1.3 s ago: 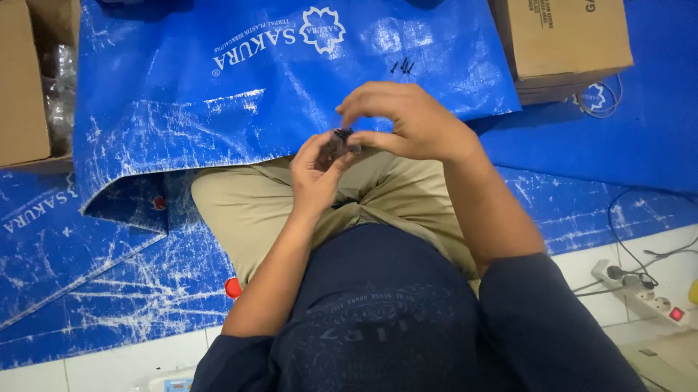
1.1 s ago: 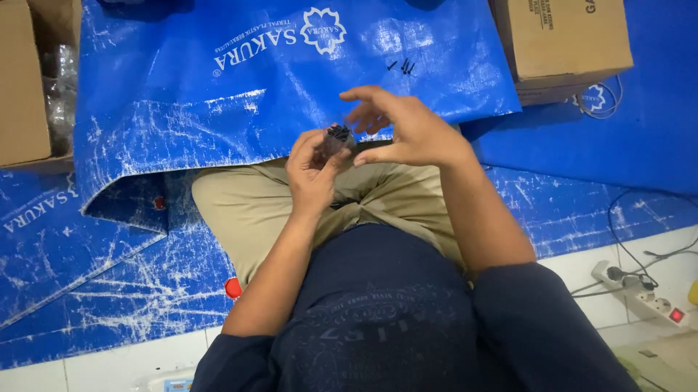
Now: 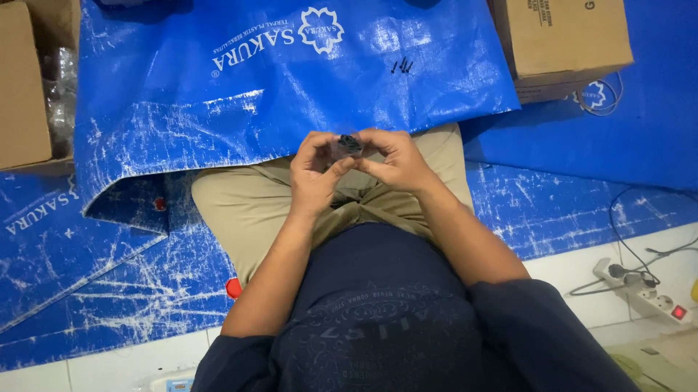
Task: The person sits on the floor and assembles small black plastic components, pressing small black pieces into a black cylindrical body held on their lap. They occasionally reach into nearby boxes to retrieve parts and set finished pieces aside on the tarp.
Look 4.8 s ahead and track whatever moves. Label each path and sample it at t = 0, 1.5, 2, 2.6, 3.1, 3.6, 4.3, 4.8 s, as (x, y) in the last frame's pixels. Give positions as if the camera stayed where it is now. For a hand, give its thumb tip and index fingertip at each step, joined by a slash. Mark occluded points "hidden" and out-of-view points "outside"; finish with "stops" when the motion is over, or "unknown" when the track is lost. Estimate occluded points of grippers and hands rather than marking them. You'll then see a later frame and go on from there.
small clear bag of black screws: (347, 147) (346, 139) (341, 142) (346, 149) (348, 153) (329, 157) (332, 163) (335, 163)
left hand: (355, 158)/(342, 139) (362, 151)/(341, 114) (350, 151)/(340, 113) (364, 155)/(357, 127) (366, 160)/(361, 133) (343, 154)/(347, 150) stops
right hand: (350, 164)/(345, 147) (347, 160)/(360, 129) (342, 169)/(354, 127) (350, 164)/(358, 136) (352, 170)/(358, 143) (349, 173)/(350, 152) (388, 78)/(374, 59) (409, 70)/(406, 64)

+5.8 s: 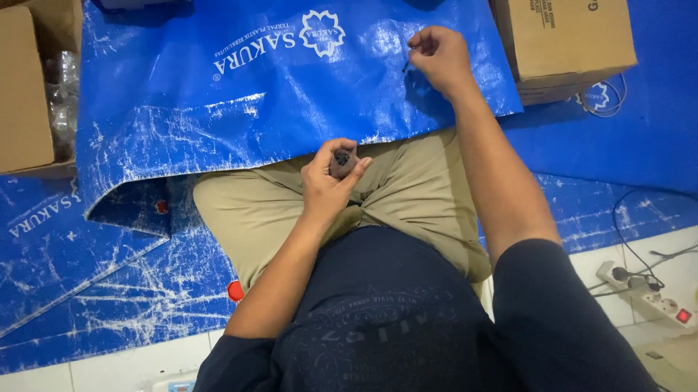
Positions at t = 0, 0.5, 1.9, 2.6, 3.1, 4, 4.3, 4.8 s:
few loose black screws: (416, 48) (352, 139) hidden hidden hidden hidden hidden hidden
single black screw: (406, 68) (406, 68) hidden hidden hidden hidden (413, 75) (369, 122)
left hand: (368, 163)/(354, 144) (369, 157)/(354, 143) (355, 166)/(346, 142) (358, 162)/(342, 152) (357, 164)/(343, 148) (362, 167)/(347, 146) (363, 166)/(349, 146) (365, 165)/(355, 141)
right hand: (414, 57)/(412, 47) (353, 140)/(350, 132) (402, 95)/(401, 85) (399, 88)/(394, 82) (404, 84)/(400, 80) (414, 85)/(409, 79) (418, 77)/(417, 62) (373, 129)/(381, 115)

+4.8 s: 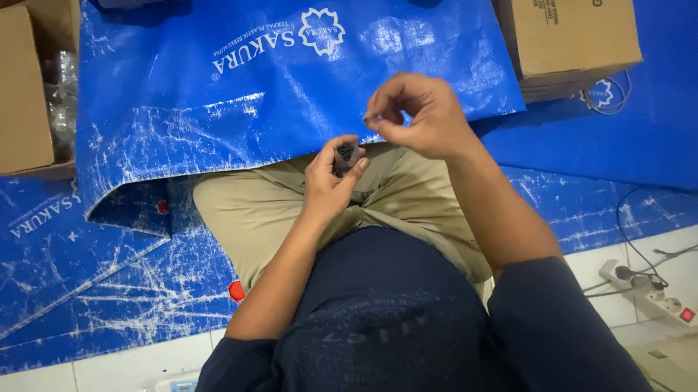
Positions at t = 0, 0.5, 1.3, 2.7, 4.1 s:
left hand: (365, 163)/(355, 139) (363, 160)/(354, 136) (364, 159)/(353, 138) (354, 157)/(348, 134) (349, 157)/(347, 134)
right hand: (373, 126)/(381, 112) (404, 87)/(393, 72) (373, 126)/(380, 110) (359, 170)/(356, 150) (358, 169)/(356, 139)

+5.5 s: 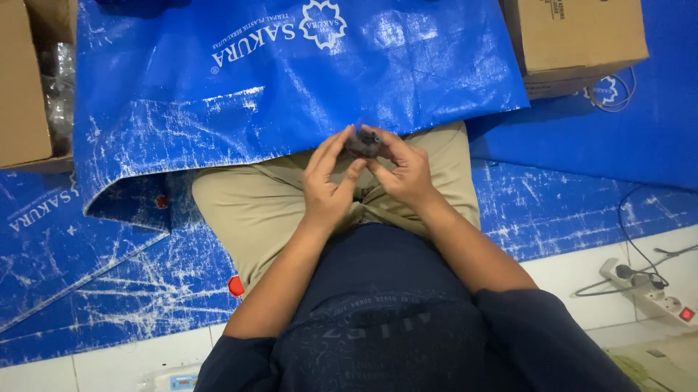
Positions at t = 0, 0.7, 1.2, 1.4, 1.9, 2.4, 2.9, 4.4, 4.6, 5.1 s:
small clear bag of black screws: (364, 143) (346, 145) (347, 154) (353, 159) (351, 156) (355, 156) (343, 155) (343, 113) (344, 114) (348, 116)
left hand: (364, 158)/(350, 128) (354, 156)/(337, 117) (354, 160)/(352, 126) (374, 169)/(365, 136) (370, 161)/(353, 122) (369, 168)/(365, 126) (361, 154)/(353, 137) (369, 113)/(358, 103) (368, 111)/(360, 105) (371, 115)/(362, 109)
right hand: (360, 157)/(364, 129) (353, 170)/(360, 126) (346, 184)/(359, 131) (359, 180)/(367, 140) (357, 171)/(365, 146) (363, 171)/(375, 148) (360, 158)/(358, 147) outside outside outside

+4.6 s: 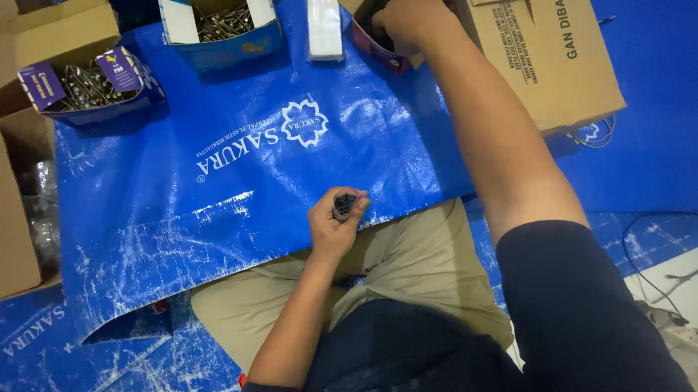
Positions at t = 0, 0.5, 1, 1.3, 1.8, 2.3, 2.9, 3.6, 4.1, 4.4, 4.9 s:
small clear bag of black screws: (344, 207) (347, 208) (344, 209) (341, 208) (335, 212) (334, 229) (363, 244) (421, 217) (428, 206) (433, 208) (413, 184)
small handful of black screws: hidden hidden hidden hidden (391, 108) (370, 132) stops
left hand: (367, 201)/(358, 195) (370, 204)/(360, 198) (367, 204)/(357, 202) (365, 202)/(355, 200) (358, 208)/(348, 202) (355, 224)/(346, 218) (382, 252)/(372, 233) (429, 230)/(421, 232) (436, 204)/(432, 207) (436, 203)/(441, 208) (383, 165)/(392, 157)
right hand: (409, 40)/(386, 31) (411, 49)/(388, 45) (410, 44)/(388, 42) (405, 38)/(395, 28) (391, 115)/(385, 103) (383, 137)/(371, 126) (374, 260)/(361, 204) (394, 216)/(398, 202) (404, 201)/(413, 182) (409, 198)/(412, 187) (395, 185)/(405, 176)

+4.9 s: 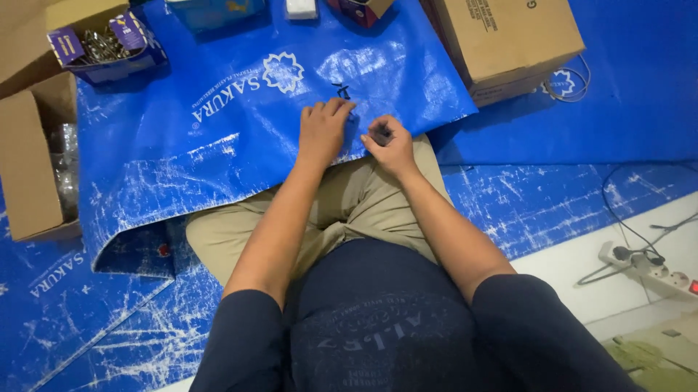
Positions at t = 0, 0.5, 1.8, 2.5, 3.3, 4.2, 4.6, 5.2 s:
small clear bag of black screws: (380, 135) (379, 137) (374, 126) (354, 125) (335, 139) (319, 143) (322, 154) (324, 169)
left hand: (346, 113)/(354, 105) (349, 119)/(343, 111) (371, 107)/(377, 95) (358, 123)/(353, 99) (351, 149)/(342, 126) (338, 138)/(329, 137) (342, 145)/(338, 136) (343, 165)/(345, 148)
right hand: (362, 136)/(371, 128) (361, 139)/(372, 132) (351, 132)/(374, 93) (346, 139)/(343, 130) (335, 156)/(347, 156) (344, 157)/(345, 157) (321, 155)/(324, 145) (322, 161)/(325, 162)

